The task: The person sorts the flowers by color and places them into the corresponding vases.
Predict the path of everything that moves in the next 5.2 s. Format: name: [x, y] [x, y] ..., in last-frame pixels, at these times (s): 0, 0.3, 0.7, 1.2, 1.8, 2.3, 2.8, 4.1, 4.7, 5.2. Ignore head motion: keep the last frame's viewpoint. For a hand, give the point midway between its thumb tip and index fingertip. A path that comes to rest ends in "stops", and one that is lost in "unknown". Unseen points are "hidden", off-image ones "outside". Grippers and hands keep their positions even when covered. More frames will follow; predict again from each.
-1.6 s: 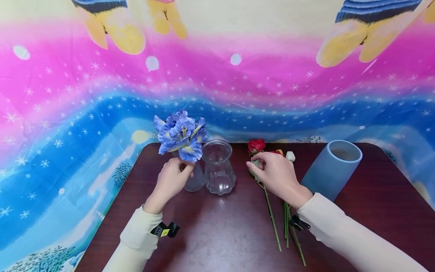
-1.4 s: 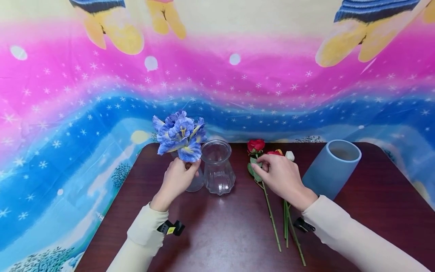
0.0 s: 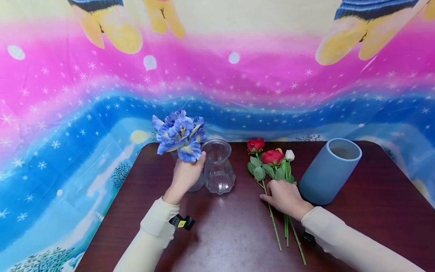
red rose: [262, 179] [262, 179] [262, 180] [261, 178] [258, 177] [256, 175] [257, 169] [282, 137] [308, 120] [324, 113]
right hand: [269, 198] [270, 199] [270, 199] [272, 197] [272, 193] [272, 192] [269, 193] [277, 171] [283, 154] [287, 140]

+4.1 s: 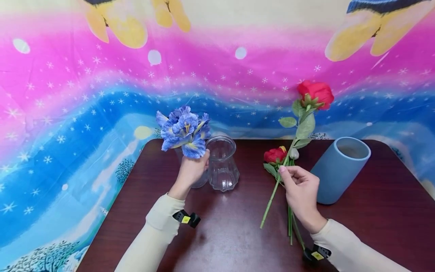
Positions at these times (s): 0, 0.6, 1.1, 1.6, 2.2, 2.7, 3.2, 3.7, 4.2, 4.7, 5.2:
red rose: [297, 136] [325, 117] [343, 110] [344, 109] [329, 101] [304, 96] [277, 95] [255, 101] [240, 106] [231, 110] [226, 115]
right hand: [283, 169] [290, 152] [294, 138] [292, 129] [272, 123] [253, 126] [241, 130] [233, 136] [227, 139] [223, 143] [222, 146]

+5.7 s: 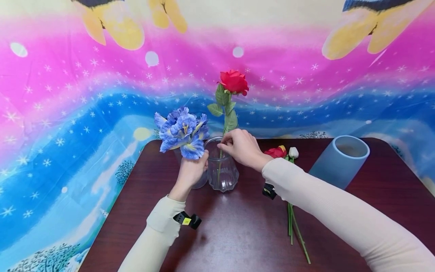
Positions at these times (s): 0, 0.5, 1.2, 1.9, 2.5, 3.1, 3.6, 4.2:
right hand: [220, 145] [222, 143] [230, 146] [242, 150] [257, 159] [271, 177] [281, 188] [289, 197]

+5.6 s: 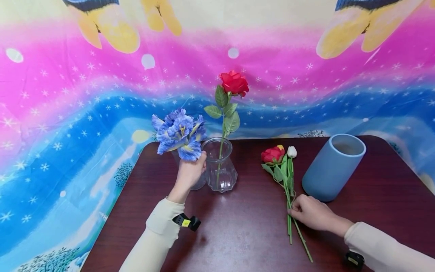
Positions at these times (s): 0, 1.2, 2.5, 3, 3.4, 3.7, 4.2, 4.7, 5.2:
red rose: [285, 186] [283, 181] [284, 172] [289, 160] [296, 147] [300, 138] [308, 127] [327, 124] [335, 121]
right hand: [297, 214] [295, 207] [289, 200] [288, 190] [288, 182] [287, 173] [283, 159] [281, 148] [277, 139]

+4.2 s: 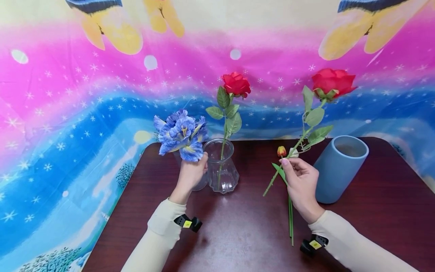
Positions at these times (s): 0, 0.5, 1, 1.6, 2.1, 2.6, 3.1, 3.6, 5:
red rose: [310, 128] [329, 126] [335, 123] [324, 113] [306, 111] [282, 115] [260, 119] [245, 124] [231, 129]
right hand: [285, 160] [283, 149] [279, 141] [266, 134] [253, 133] [241, 134] [232, 139] [225, 145] [219, 156]

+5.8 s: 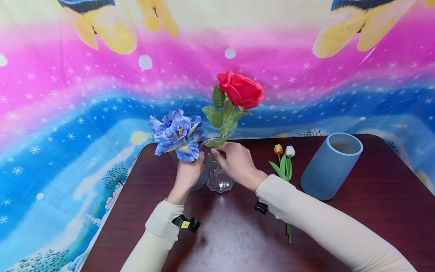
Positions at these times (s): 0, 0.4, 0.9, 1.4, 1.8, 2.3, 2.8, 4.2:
red rose: [228, 128] [233, 138] stops
left hand: [205, 158] [206, 158] [205, 159] [205, 159] [205, 158] [206, 159] [206, 160] [219, 175]
right hand: [219, 157] [216, 157] [217, 158] [219, 161] [225, 166] [233, 171] [244, 176] [274, 170]

